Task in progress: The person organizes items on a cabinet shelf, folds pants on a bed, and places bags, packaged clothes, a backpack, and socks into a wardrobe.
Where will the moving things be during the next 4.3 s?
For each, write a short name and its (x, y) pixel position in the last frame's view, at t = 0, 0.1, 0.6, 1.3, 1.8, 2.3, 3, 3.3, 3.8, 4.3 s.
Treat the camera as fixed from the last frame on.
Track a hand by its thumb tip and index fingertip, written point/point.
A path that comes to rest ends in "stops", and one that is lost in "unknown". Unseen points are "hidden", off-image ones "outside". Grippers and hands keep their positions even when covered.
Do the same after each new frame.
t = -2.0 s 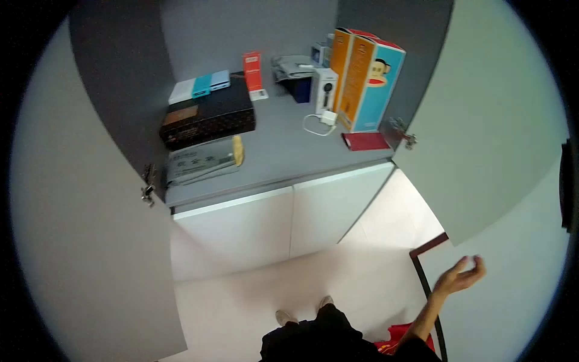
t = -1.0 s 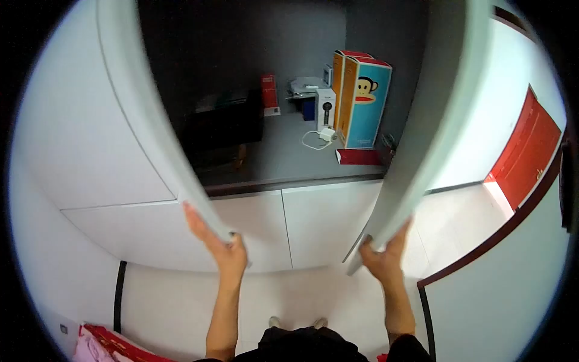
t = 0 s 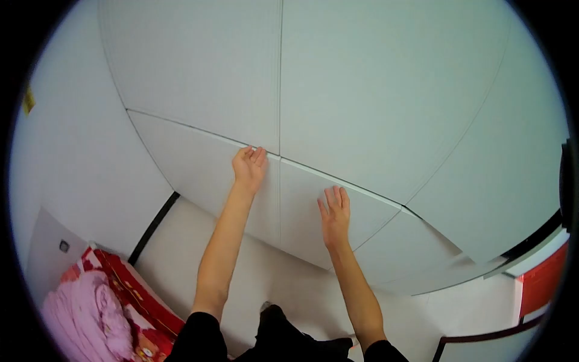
white wardrobe door: (194, 63) (194, 63) (188, 45) (111, 84) (121, 73) (125, 69) (139, 78) stops
white wardrobe door: (380, 91) (380, 91) (389, 71) (495, 160) (517, 196) (516, 208) (474, 226) stops
black pants: hidden hidden hidden (302, 125) (302, 125) (302, 125) (302, 125) (317, 124) (296, 141) (269, 157)
left hand: (247, 146)/(256, 147) (247, 138)/(257, 142) (252, 137)/(263, 139) (136, 192)/(140, 196) (121, 178)/(124, 182) (120, 182)/(128, 183) (287, 141)/(291, 112) (310, 137)/(318, 114) (266, 160)/(284, 149) (215, 161)/(225, 169)
right hand: (332, 199)/(342, 187) (322, 179)/(328, 176) (321, 158)/(317, 155) (341, 264)/(330, 255) (408, 315)/(388, 308) (414, 325)/(399, 313) (340, 161)/(341, 159) (340, 136)/(343, 139) (342, 163)/(328, 160) (328, 220)/(320, 210)

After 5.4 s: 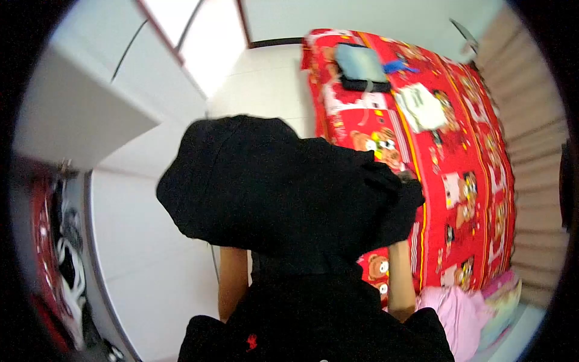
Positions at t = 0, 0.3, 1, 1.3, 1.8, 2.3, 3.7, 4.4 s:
black pants: (285, 190) (368, 127) (519, 109) hidden (558, 133) hidden hidden (548, 221)
left hand: (219, 188)/(244, 179) (364, 84)/(376, 90) (507, 27)/(502, 29) unknown
right hand: (406, 201)/(394, 191) (391, 211)/(380, 207) (558, 162)/(561, 164) unknown

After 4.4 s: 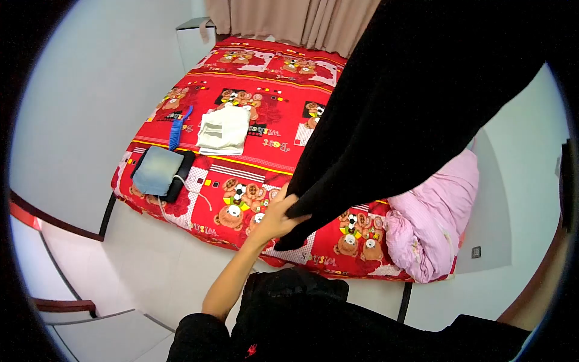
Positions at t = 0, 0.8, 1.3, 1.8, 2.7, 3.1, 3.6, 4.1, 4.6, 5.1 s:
black pants: (416, 109) (440, 170) (357, 155) (303, 188) (288, 226) (278, 201) (273, 200) (277, 202) (273, 197) (287, 190)
left hand: (308, 217)/(300, 207) (303, 285)/(312, 273) (218, 206)/(218, 197) (215, 180)/(212, 175) (216, 177)/(216, 183) (211, 192)/(208, 191) (207, 180)/(205, 175) (209, 182)/(206, 179) (208, 171)/(207, 171) (213, 180)/(211, 180)
right hand: (542, 81)/(540, 78) (561, 158)/(560, 157) (490, 106)/(493, 113) (386, 187)/(391, 195) (370, 202)/(378, 200) (371, 203)/(380, 202) (367, 207)/(368, 199) (368, 207)/(371, 201) (368, 207)/(370, 194) (364, 198)/(371, 188)

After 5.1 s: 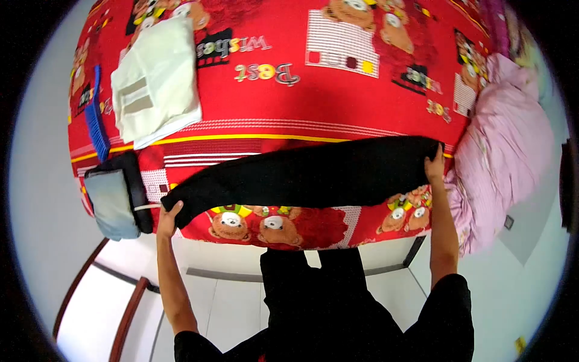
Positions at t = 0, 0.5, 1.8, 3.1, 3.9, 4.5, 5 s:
black pants: (308, 176) (306, 189) (371, 210) (384, 172) (364, 186) (360, 199) (342, 188)
left hand: (179, 200)/(176, 191) (142, 234)/(143, 225) (184, 279)/(174, 248) (333, 183)/(322, 176) (320, 192)/(314, 183) (348, 203)/(305, 185) (329, 204)/(299, 182)
right hand: (428, 157)/(441, 143) (393, 206)/(408, 191) (379, 202)/(398, 175) (427, 164)/(430, 156) (356, 235)/(375, 213) (388, 204)/(398, 185) (364, 173)/(366, 156)

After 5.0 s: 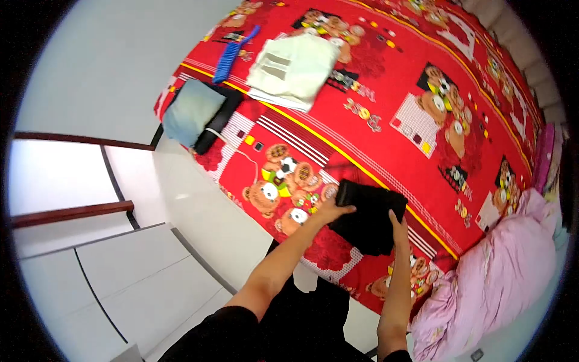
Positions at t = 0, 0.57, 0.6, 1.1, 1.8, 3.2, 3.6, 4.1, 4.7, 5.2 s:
black pants: (369, 215) (227, 147) (215, 136) (190, 115) (185, 108) hidden hidden (184, 110) stops
left hand: (357, 213)/(342, 193) (194, 144)/(199, 132) (184, 135)/(187, 124) (171, 103)/(177, 96) (183, 93)/(181, 81) outside outside outside outside outside
right hand: (390, 212)/(396, 208) (238, 135)/(260, 129) (224, 124)/(245, 118) (189, 110)/(206, 112) (184, 102)/(188, 88) outside outside outside outside outside

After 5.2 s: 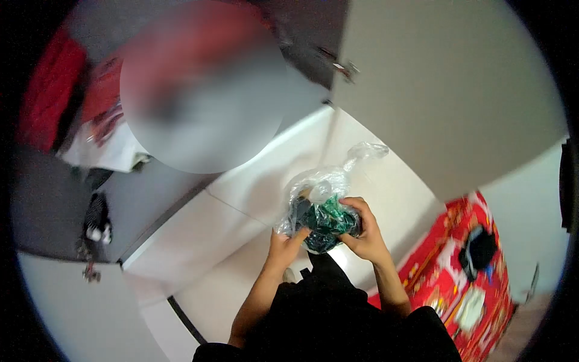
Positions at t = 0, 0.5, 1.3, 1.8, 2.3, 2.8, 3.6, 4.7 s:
clear plastic bag with dark green contents: (321, 215) (406, 314) (391, 361) hidden hidden hidden outside hidden
black and white striped socks: (98, 219) (98, 219) (98, 219) (98, 219) (98, 219) (95, 222) (423, 317) hidden
left hand: (310, 229)/(305, 213) (390, 313)/(392, 303) (413, 328)/(411, 326) (378, 309)/(378, 305) (212, 305)/(213, 297) (178, 287)/(185, 280) (422, 320)/(424, 320) (352, 263)/(359, 253)
right hand: (342, 235)/(341, 203) (407, 334)/(426, 321) outside (418, 334)/(418, 333) (284, 280)/(282, 277) (106, 243)/(91, 224) (413, 329)/(419, 326) (375, 275)/(374, 266)

